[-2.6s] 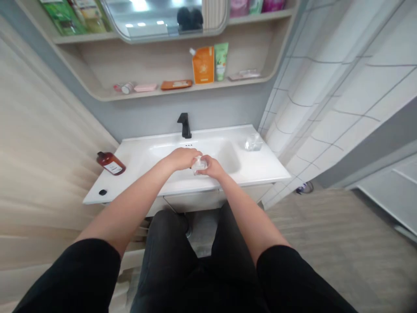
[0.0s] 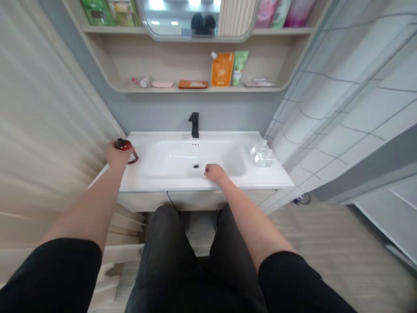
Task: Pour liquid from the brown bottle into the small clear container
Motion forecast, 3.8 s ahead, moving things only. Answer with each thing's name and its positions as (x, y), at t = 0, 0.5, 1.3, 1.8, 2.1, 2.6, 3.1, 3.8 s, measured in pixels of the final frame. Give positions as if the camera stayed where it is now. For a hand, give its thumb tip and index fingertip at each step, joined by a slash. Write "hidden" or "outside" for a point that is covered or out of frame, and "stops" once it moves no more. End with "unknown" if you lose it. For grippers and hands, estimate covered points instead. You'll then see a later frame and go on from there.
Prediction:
black bottle cap: (109, 181) (109, 181) (109, 177) (175, 157) (185, 158) (198, 159) stops
right hand: (206, 173)/(205, 172) (204, 169)/(209, 157) (207, 166)/(215, 160) (205, 168)/(212, 161) (204, 171)/(210, 163) stops

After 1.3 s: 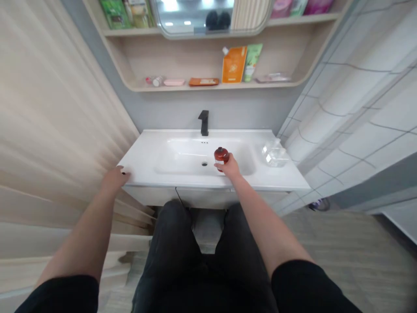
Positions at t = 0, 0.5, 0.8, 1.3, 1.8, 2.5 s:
brown bottle with white label: (222, 159) (219, 161) (217, 161) (216, 161) stops
black bottle cap: (123, 171) (184, 154) (193, 155) (207, 157) stops
left hand: (134, 172)/(127, 172) (190, 157)/(186, 152) (206, 150)/(204, 150) (210, 154)/(208, 154) (209, 156)/(210, 153) (207, 155)/(206, 149)

